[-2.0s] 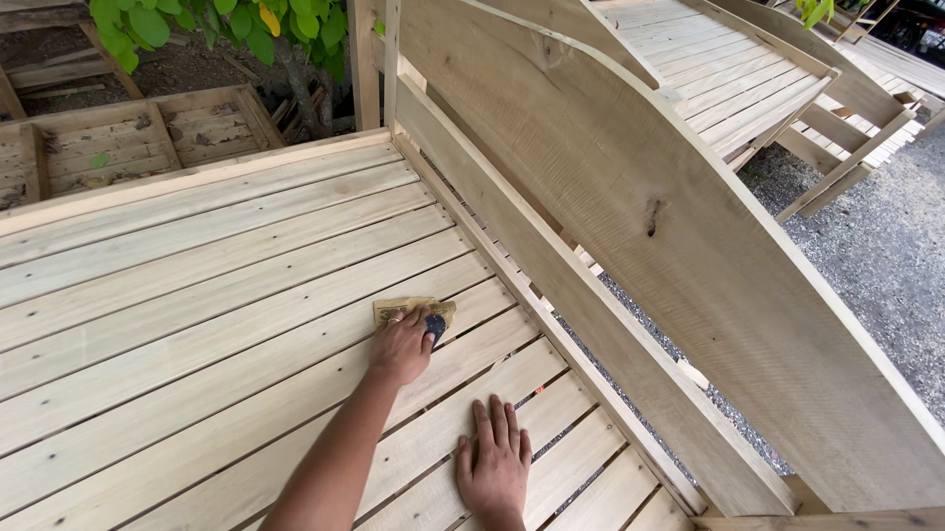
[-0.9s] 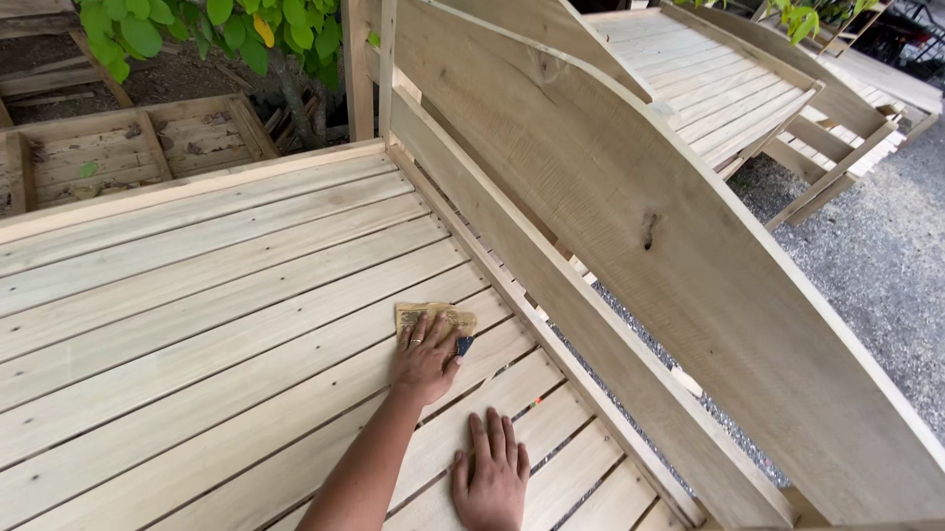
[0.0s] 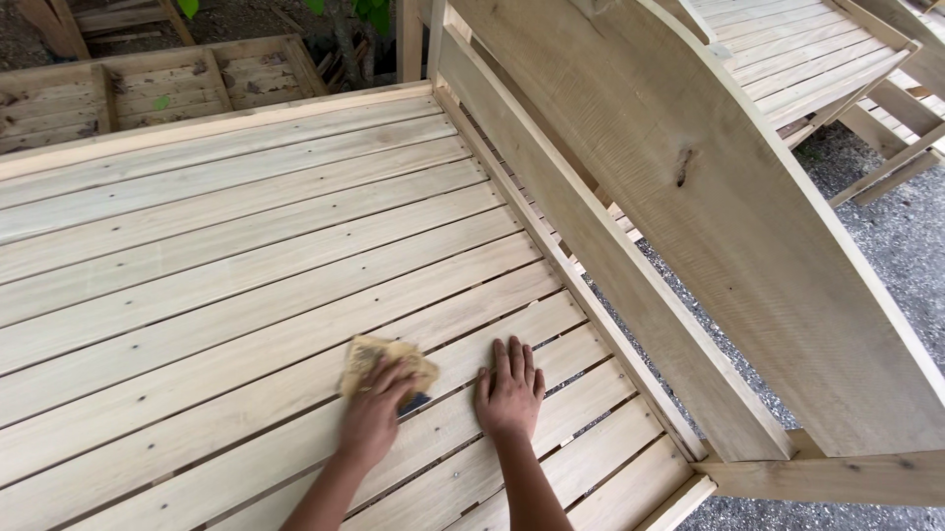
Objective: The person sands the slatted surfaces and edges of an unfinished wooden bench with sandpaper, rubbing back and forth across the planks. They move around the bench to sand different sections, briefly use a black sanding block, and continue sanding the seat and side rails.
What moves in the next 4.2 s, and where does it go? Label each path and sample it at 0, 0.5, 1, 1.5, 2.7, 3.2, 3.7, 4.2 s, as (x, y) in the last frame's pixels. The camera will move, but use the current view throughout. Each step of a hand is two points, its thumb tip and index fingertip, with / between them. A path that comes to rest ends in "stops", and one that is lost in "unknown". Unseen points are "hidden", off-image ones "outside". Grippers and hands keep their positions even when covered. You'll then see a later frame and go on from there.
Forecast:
tan and black sandpaper sheet: (388, 369) (446, 345) (423, 359) (401, 383) (397, 350) (414, 366) (365, 315) (378, 379)
left hand: (390, 393)/(415, 370) (470, 365)/(466, 326) (461, 350)/(439, 310) (438, 382)/(417, 340) (434, 339)/(416, 297) (447, 359)/(436, 317) (405, 297)/(380, 259) (416, 378)/(405, 334)
right hand: (483, 364)/(500, 332) (485, 364)/(516, 329) (491, 364)/(509, 328) (495, 364)/(509, 332) (488, 369)/(507, 338) (502, 364)/(521, 339) stops

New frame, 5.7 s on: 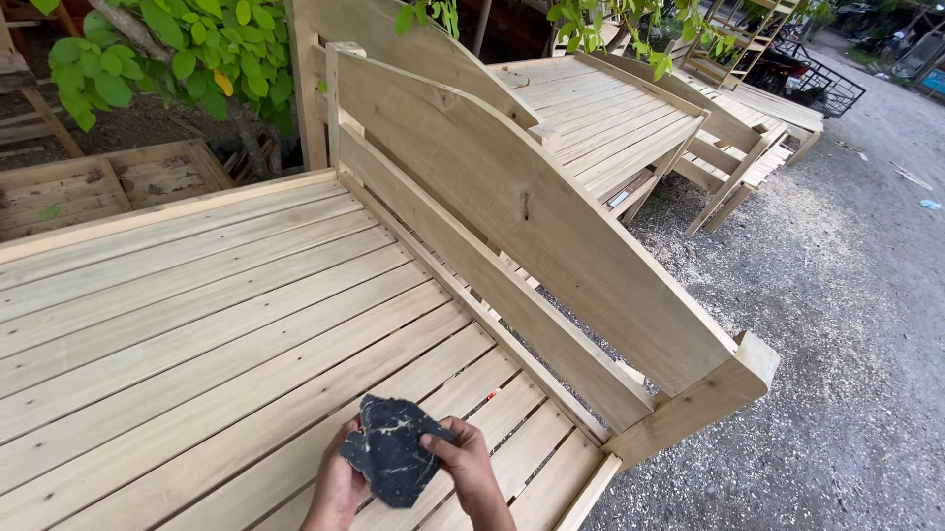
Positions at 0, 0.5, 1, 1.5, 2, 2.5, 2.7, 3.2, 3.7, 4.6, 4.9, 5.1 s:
tan and black sandpaper sheet: (396, 448) (382, 489) (415, 444) (465, 449) (388, 462) (353, 492) (391, 455) (339, 465) (426, 358) (364, 323) (218, 384) outside
left hand: (351, 405)/(377, 396) (305, 437)/(292, 399) (305, 440)/(294, 401) (303, 441)/(294, 401) (301, 441)/(294, 400) (300, 445)/(292, 407) (300, 446)/(293, 408) (303, 441)/(284, 404) (307, 455)/(285, 421) (239, 437)/(219, 406) (50, 509)/(12, 474) outside
right hand: (422, 422)/(421, 421) (352, 481)/(381, 433) (363, 431)/(395, 391) (418, 436)/(439, 400) (350, 456)/(363, 417) (318, 500)/(330, 457) (361, 466)/(368, 428) (303, 488)/(305, 436) (397, 354)/(411, 324) (332, 332)/(348, 298) (175, 407)/(181, 359) outside

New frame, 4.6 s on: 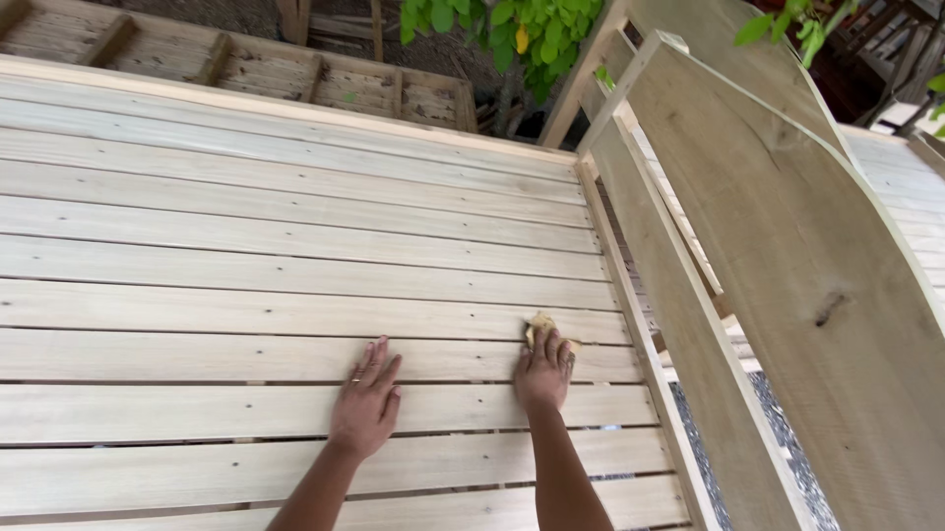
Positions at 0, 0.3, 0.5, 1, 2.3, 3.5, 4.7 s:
tan and black sandpaper sheet: (548, 339) (410, 323) (232, 321) (456, 339) (230, 389) (335, 360) (200, 311)
left hand: (401, 377)/(399, 339) (267, 347)/(260, 305) (203, 335)/(199, 294) (203, 325)/(193, 284) (192, 322)/(190, 286) (179, 313)/(169, 272) (128, 342)/(122, 300)
right hand: (516, 331)/(544, 305) (373, 323)/(395, 284) (191, 338)/(205, 298) (431, 318)/(473, 301) (202, 361)/(249, 311) (306, 343)/(348, 310) (158, 298)/(203, 258)

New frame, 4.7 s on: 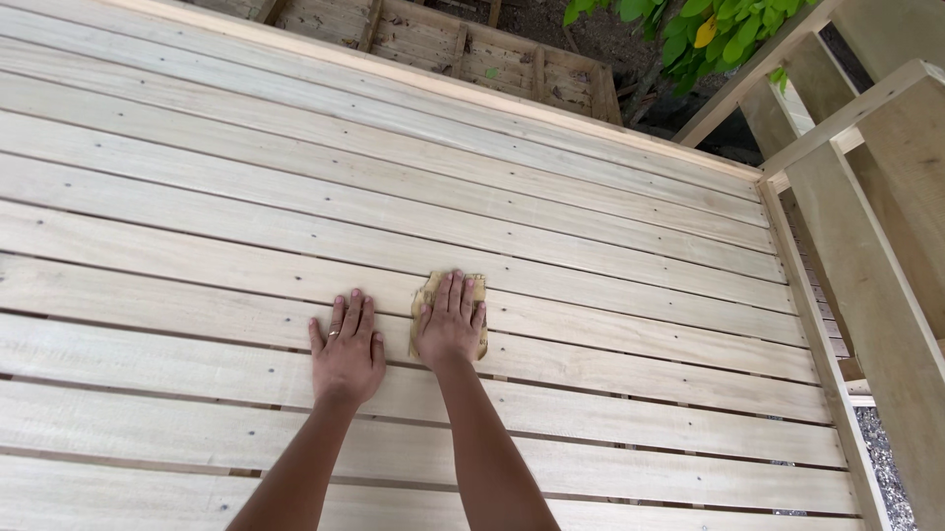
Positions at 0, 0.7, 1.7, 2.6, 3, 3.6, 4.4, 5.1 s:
tan and black sandpaper sheet: (449, 310) (443, 325) (510, 345) (582, 365) (442, 414) (351, 410) (462, 414) (293, 425)
right hand: (419, 295)/(448, 257) (420, 324)/(442, 280) (487, 365)/(472, 338) (547, 352)/(571, 318) (424, 416)/(433, 372) (282, 436)/(289, 366) (413, 436)/(434, 377) (243, 487)/(236, 418)

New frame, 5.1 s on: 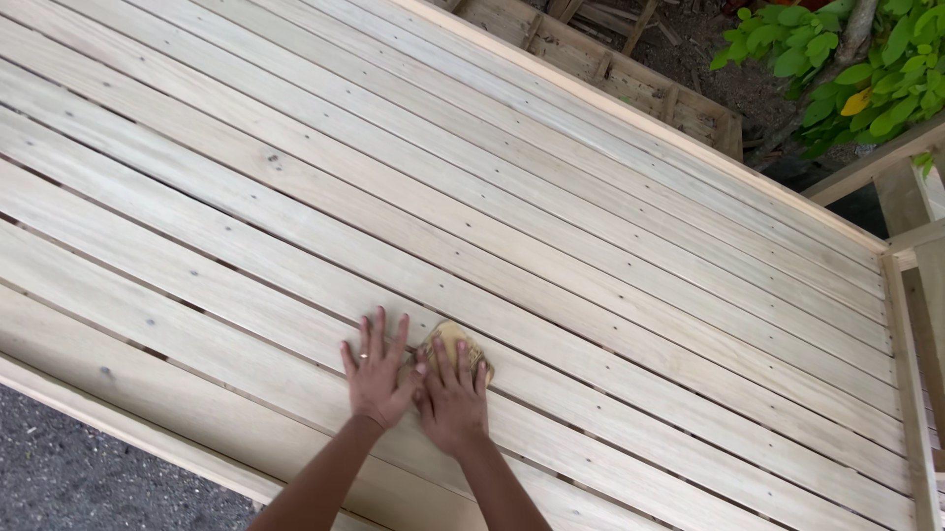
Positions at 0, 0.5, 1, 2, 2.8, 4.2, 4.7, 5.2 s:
tan and black sandpaper sheet: (453, 354) (387, 343) (361, 340) (430, 326) (470, 345) (458, 280) (414, 218) (549, 315)
left hand: (431, 352)/(408, 298) (324, 283)/(324, 238) (332, 283)/(337, 245) (329, 318)/(338, 274) (337, 289)/(346, 260) (370, 267)/(373, 228) (352, 243)/(340, 199) (370, 248)/(362, 205)
right hand: (411, 388)/(414, 336) (355, 360)/(365, 319) (340, 362)/(354, 321) (394, 332)/(422, 297) (437, 348)/(457, 316) (433, 281)/(452, 253) (391, 221)/(404, 189) (527, 297)/(557, 278)

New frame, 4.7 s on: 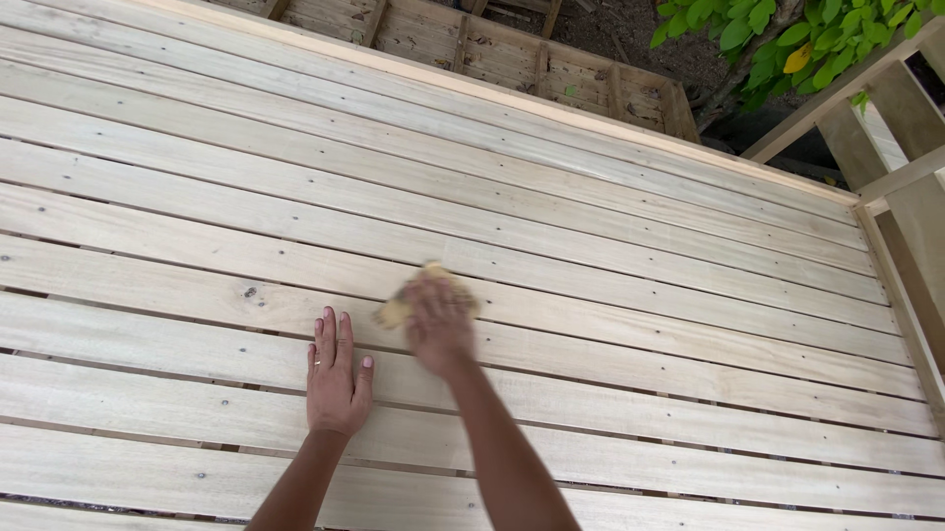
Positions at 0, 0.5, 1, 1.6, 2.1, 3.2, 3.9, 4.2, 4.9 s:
tan and black sandpaper sheet: (428, 299) (592, 361) (471, 353) (579, 354) (339, 310) (290, 322) outside (586, 514) outside
left hand: (371, 349)/(343, 302) (392, 348)/(368, 301) (357, 333)/(358, 307) (379, 333)/(370, 302) (292, 316)/(280, 283) (295, 322)/(289, 291) (464, 466)/(462, 416) (535, 485)/(538, 435) (678, 472)/(676, 422)
right hand: (406, 310)/(408, 268) (565, 348)/(588, 318) (447, 367)/(445, 324) (550, 344)/(570, 313) (306, 345)/(293, 298) (251, 378)/(243, 310) (684, 494)/(716, 471) (538, 511)/(567, 464) outside

